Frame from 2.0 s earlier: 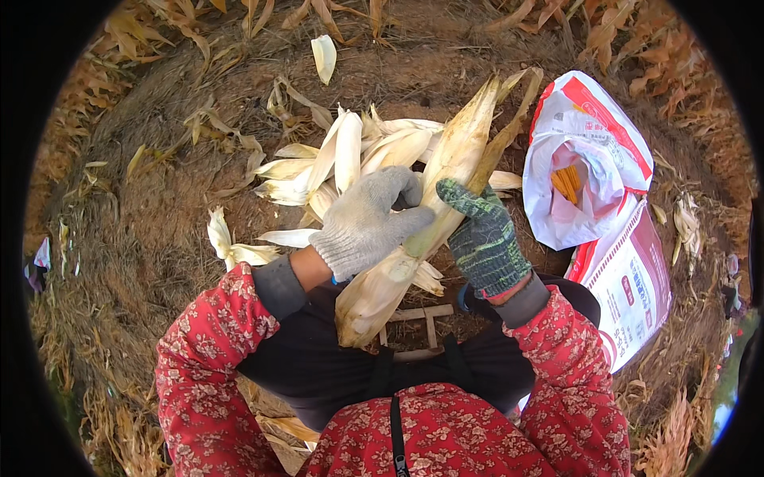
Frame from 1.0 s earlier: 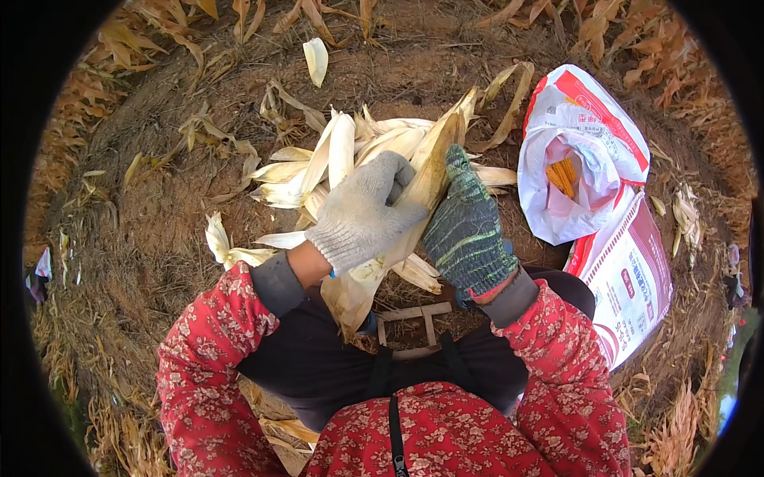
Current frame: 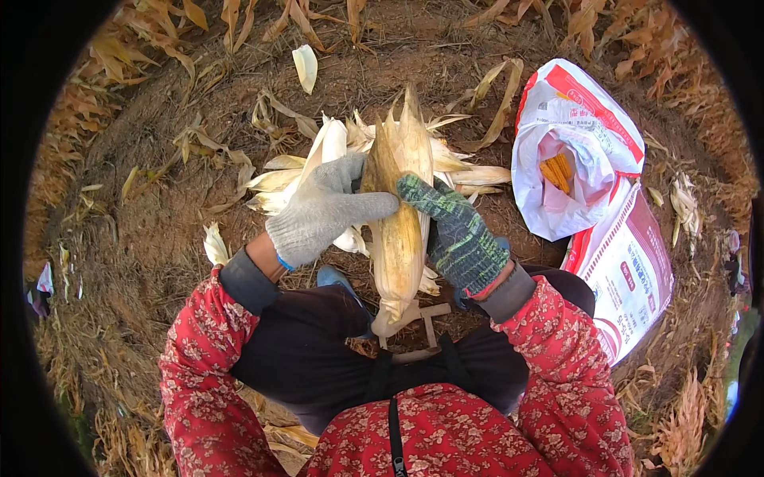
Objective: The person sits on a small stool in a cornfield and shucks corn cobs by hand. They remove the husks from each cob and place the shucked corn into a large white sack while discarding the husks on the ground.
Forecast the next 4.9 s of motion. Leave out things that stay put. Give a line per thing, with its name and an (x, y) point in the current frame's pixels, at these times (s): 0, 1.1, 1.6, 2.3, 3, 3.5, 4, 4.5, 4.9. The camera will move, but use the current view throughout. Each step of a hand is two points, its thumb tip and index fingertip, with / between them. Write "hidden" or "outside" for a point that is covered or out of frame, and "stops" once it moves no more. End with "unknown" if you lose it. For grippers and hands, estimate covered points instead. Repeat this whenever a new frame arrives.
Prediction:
ear of yellow corn: (412, 167) (480, 145) (462, 125) (421, 130) (404, 125) (431, 129) (450, 109) (415, 129) (416, 146)
left hand: (395, 205)/(394, 171) (391, 267)/(394, 231) (408, 220)/(404, 191) (398, 153)/(391, 148) (393, 168)/(396, 137) (383, 256)/(388, 243) (389, 240)/(385, 226) (384, 164)/(380, 152) (378, 161)/(377, 158)
right hand: (407, 180)/(392, 171) (463, 166)/(474, 132) (463, 164)/(461, 137) (385, 225)/(401, 179) (378, 216)/(389, 183) (429, 153)/(409, 143) (430, 162)/(440, 133) (394, 198)/(404, 161) (393, 213)/(400, 170)

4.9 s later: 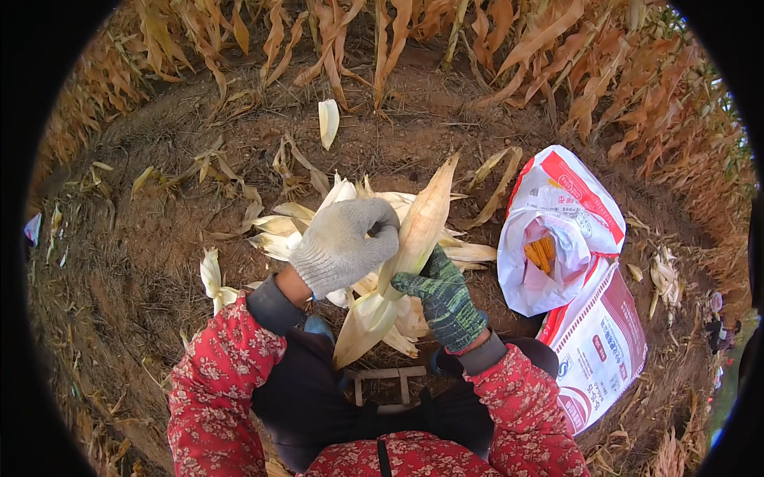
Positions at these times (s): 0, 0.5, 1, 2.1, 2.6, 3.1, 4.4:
ear of yellow corn: (421, 224) (421, 232) (417, 234) (430, 244) (454, 234) (419, 249) (418, 240)
left hand: (391, 234)/(390, 230) (402, 246)/(398, 230) (390, 232)/(388, 226) (378, 203)/(390, 203) (338, 320)/(333, 313) (394, 265)/(388, 244) (381, 218)/(389, 219)
right hand: (394, 279)/(404, 242) (394, 280)/(411, 244) (392, 284)/(404, 246) (401, 280)/(401, 245) (463, 241)/(463, 221) (403, 271)/(417, 236) (413, 247)/(418, 225)

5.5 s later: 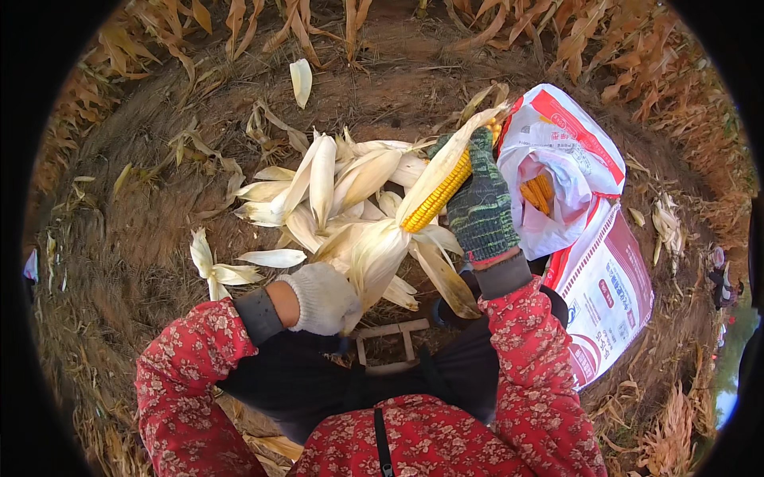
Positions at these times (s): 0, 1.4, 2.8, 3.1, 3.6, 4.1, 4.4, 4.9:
ear of yellow corn: (445, 179) (378, 185) (422, 166) (427, 176) (418, 178) (332, 140) (359, 178) (362, 210)
bunch of pale corn husks: (370, 253) (362, 246) (285, 184) (311, 209) (364, 316) (309, 255) (302, 263) (246, 209)
left hand: (340, 319)/(342, 310) (341, 147)/(353, 163) (391, 205)/(395, 141) (375, 210)/(367, 188) (405, 264)/(398, 223) (332, 202)/(311, 187) (338, 224)/(319, 201) (316, 206)/(317, 194)
right hand: (462, 159)/(468, 136) (357, 208)/(391, 158) (441, 151)/(433, 143) (454, 142)/(443, 138) (456, 115)/(440, 107) (381, 266)/(385, 259) (374, 210)/(352, 167) (369, 230)/(379, 205)

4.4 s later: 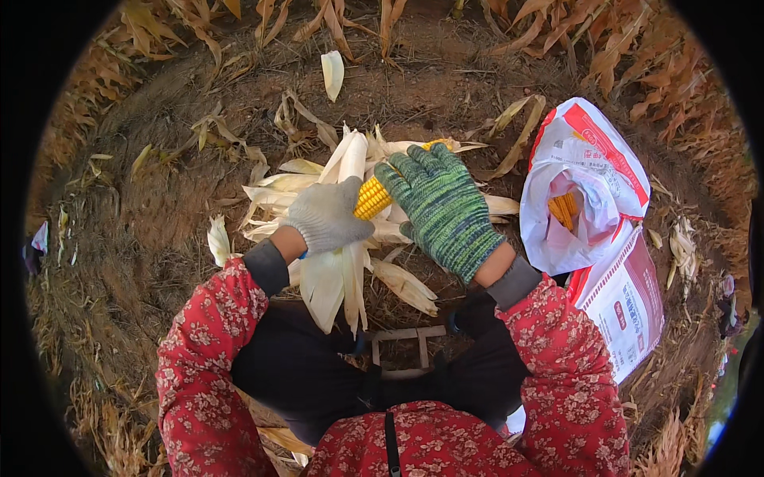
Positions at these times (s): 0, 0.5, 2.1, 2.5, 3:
ear of yellow corn: (394, 181) (393, 214) (450, 283) hidden hidden
bunch of pale corn husks: (328, 265) (271, 204) (232, 276) (238, 278) (251, 281)
left hand: (368, 227)/(349, 200) (345, 205)/(347, 193) (244, 266)/(236, 246) (339, 294)/(347, 264) (344, 323)/(348, 297)
right hand: (406, 216)/(388, 169) (399, 236)/(410, 209) (455, 262)/(450, 267) (526, 221)/(518, 212) (423, 277)/(427, 274)

